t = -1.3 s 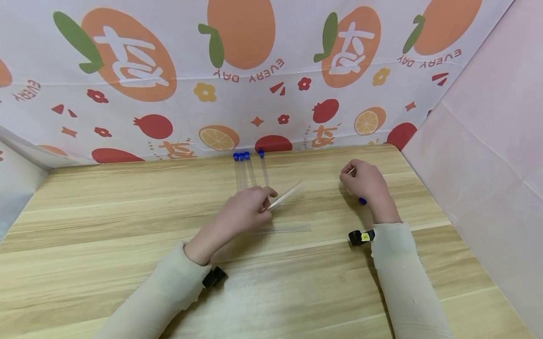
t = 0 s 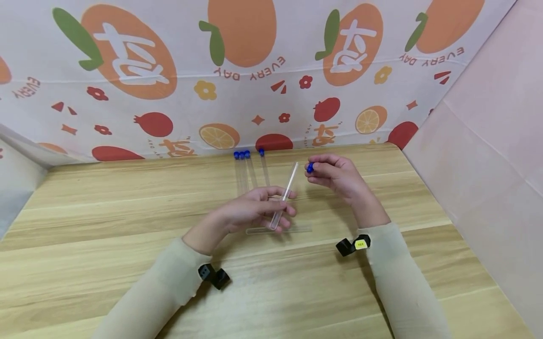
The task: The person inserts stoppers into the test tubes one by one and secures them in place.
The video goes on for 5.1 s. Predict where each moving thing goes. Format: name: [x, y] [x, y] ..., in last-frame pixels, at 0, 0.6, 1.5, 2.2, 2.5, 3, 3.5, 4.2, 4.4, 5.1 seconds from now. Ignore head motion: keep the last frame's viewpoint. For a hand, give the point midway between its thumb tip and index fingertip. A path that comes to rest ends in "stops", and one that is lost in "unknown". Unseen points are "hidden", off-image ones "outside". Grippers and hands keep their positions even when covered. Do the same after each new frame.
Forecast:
clear test tube: [285, 196] [289, 201] [286, 202] [290, 200] [288, 200] [283, 201] [282, 204] [287, 195] [286, 193] [292, 186]
blue stopper: [311, 169] [308, 167] [305, 169] [302, 164] [301, 166] [296, 168] [295, 169] [303, 163] [303, 164] [314, 156]
right hand: [297, 163] [296, 162] [292, 165] [290, 162] [290, 164] [285, 168] [283, 167] [290, 159] [289, 162] [302, 151]

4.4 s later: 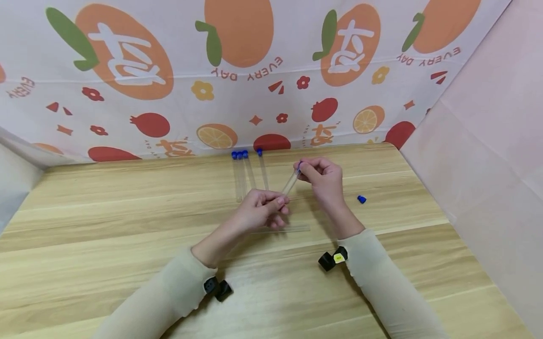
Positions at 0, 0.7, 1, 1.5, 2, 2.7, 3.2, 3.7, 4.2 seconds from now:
clear test tube: [284, 193] [290, 187] [286, 191] [287, 187] [283, 186] [276, 186] [281, 187] [283, 183] [277, 172]
blue stopper: [300, 165] [312, 157] [304, 159] [301, 153] [287, 157] [268, 165] [281, 161] [283, 157] [274, 150]
left hand: [274, 201] [273, 198] [271, 201] [273, 195] [265, 187] [263, 193] [264, 192] [266, 194] [265, 229]
right hand: [287, 162] [300, 152] [291, 156] [288, 152] [271, 174] [264, 189] [264, 192] [268, 196] [260, 187]

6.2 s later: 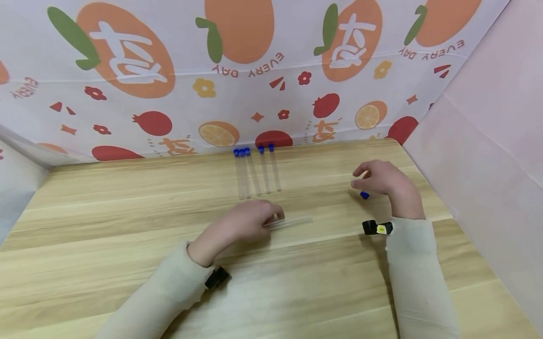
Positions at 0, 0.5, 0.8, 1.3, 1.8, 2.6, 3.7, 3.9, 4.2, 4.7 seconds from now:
clear test tube: [282, 223] [287, 212] [291, 205] [291, 194] [291, 195] [288, 196] [289, 197] [288, 196] [285, 194] [279, 192]
blue stopper: [365, 195] [363, 194] [361, 194] [351, 182] [340, 169] [322, 160] [305, 163] [305, 162] [302, 160] [296, 160]
left hand: [259, 224] [265, 214] [269, 209] [270, 200] [273, 196] [277, 204] [280, 200] [280, 199] [279, 197] [274, 192]
right hand: [339, 181] [348, 195] [350, 195] [344, 187] [327, 168] [309, 157] [291, 162] [290, 160] [289, 159] [285, 161]

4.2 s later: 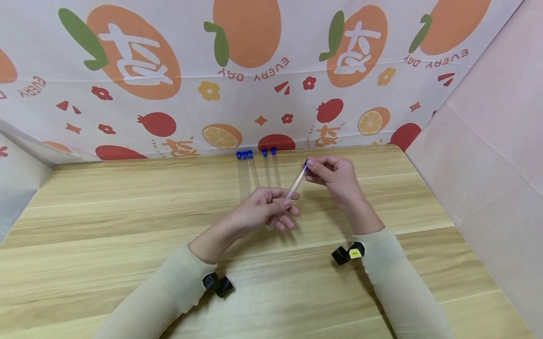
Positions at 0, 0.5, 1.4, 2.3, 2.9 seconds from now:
clear test tube: [288, 198] [282, 196] [295, 194] [292, 186] [288, 175]
blue stopper: [306, 164] [300, 165] [312, 162] [291, 152] [286, 150]
left hand: [281, 200] [277, 195] [281, 195] [279, 185] [280, 164]
right hand: [293, 163] [288, 164] [296, 157] [277, 167] [273, 159]

